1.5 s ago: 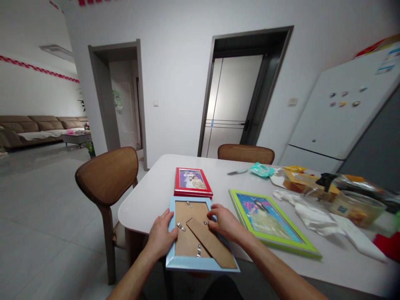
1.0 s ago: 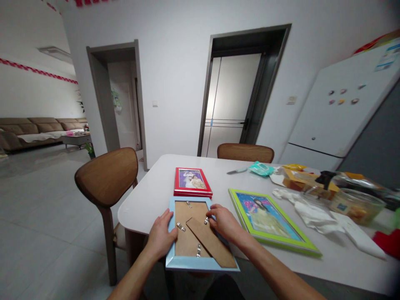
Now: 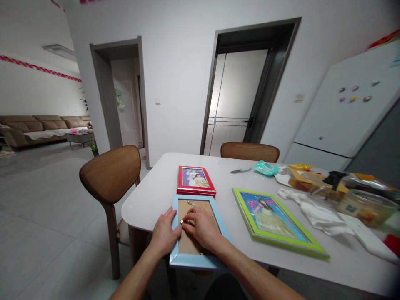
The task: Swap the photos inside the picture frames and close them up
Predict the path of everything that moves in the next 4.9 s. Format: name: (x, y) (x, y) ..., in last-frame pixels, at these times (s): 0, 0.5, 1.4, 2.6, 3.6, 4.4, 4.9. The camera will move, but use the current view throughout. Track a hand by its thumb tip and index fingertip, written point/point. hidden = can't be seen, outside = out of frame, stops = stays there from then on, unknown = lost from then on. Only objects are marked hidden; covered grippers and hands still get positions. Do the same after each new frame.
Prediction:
light blue picture frame: (199, 229) (198, 226) (204, 227) (212, 224) (216, 228) (220, 229) (220, 229)
brown backing board with stand: (199, 227) (198, 225) (202, 222) (152, 217) stops
pink portrait photo with cream back: hidden hidden hidden (210, 223) (181, 220) (186, 196) (217, 217)
left hand: (178, 225)/(177, 209) (179, 224)/(180, 209) (185, 219)/(181, 208) (168, 216)/(166, 204) (167, 233)/(163, 221) (175, 217)/(180, 204) (197, 224)/(189, 210)
right hand: (184, 224)/(183, 223) (209, 249)/(200, 242) (209, 229)/(203, 221) (229, 216)/(228, 203) (235, 221)/(232, 216) (210, 220)/(204, 214) (230, 209)/(222, 201)

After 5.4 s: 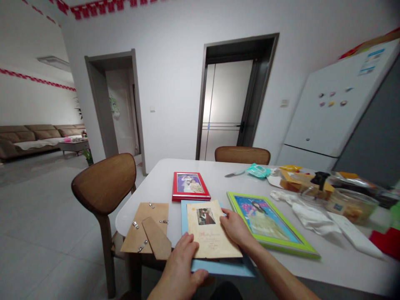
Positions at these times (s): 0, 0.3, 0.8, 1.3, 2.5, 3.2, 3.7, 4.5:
light blue picture frame: (211, 237) (211, 236) (211, 235) (210, 235) (207, 236) (206, 235) stops
brown backing board with stand: (148, 227) (148, 227) (148, 227) (148, 227) (195, 229) (205, 233) stops
pink portrait photo with cream back: (210, 228) (211, 232) (211, 230) (210, 233) (214, 216) hidden hidden hidden
left hand: (203, 274)/(199, 244) (204, 281)/(201, 245) (200, 281)/(201, 261) (197, 280)/(200, 261) (184, 257)/(188, 235) (203, 280)/(199, 260) (196, 275)/(194, 261) (197, 276)/(192, 261)
right hand: (223, 217)/(216, 209) (222, 220)/(221, 206) (223, 219)/(220, 211) (215, 223)/(215, 222) (216, 247)/(205, 235) (223, 257)/(212, 248) (212, 277)/(204, 262) (219, 227)/(215, 230)

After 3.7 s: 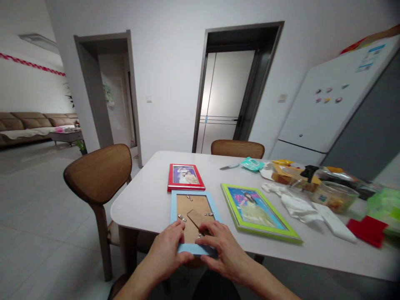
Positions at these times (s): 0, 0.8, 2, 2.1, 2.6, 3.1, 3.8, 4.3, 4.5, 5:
light blue picture frame: (196, 222) (197, 222) (194, 222) (194, 222) (195, 223) (193, 223) (193, 223) (196, 221) (210, 210) (217, 205)
brown backing board with stand: (196, 219) (196, 220) (192, 219) (193, 219) (194, 221) (193, 221) (192, 222) (197, 219) (210, 206) hidden
left hand: (188, 259)/(187, 246) (189, 259)/(185, 246) (188, 261)/(184, 246) (188, 260)/(184, 246) (189, 262)/(185, 248) (188, 262)/(183, 248) (188, 262)/(185, 244) (196, 256)/(202, 237) (202, 242)/(207, 236) (227, 233)/(212, 218)
right hand: (203, 260)/(196, 247) (211, 215)/(208, 218) (191, 214)/(187, 216) (183, 216)/(180, 219) (182, 220)/(177, 224) (180, 220)/(177, 220) (189, 196)/(191, 197) (218, 196)/(213, 197) (221, 211)/(215, 211) (229, 215)/(224, 206)

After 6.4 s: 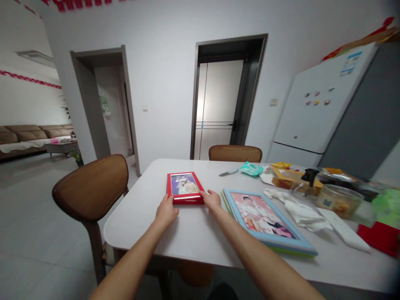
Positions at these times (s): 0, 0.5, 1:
red picture frame: (185, 185) (202, 204) (192, 243)
left hand: (178, 210)/(175, 197) (191, 201)/(185, 190) (174, 238)/(166, 215)
right hand: (199, 190)/(201, 189) (216, 203)/(214, 201) (184, 289)/(170, 273)

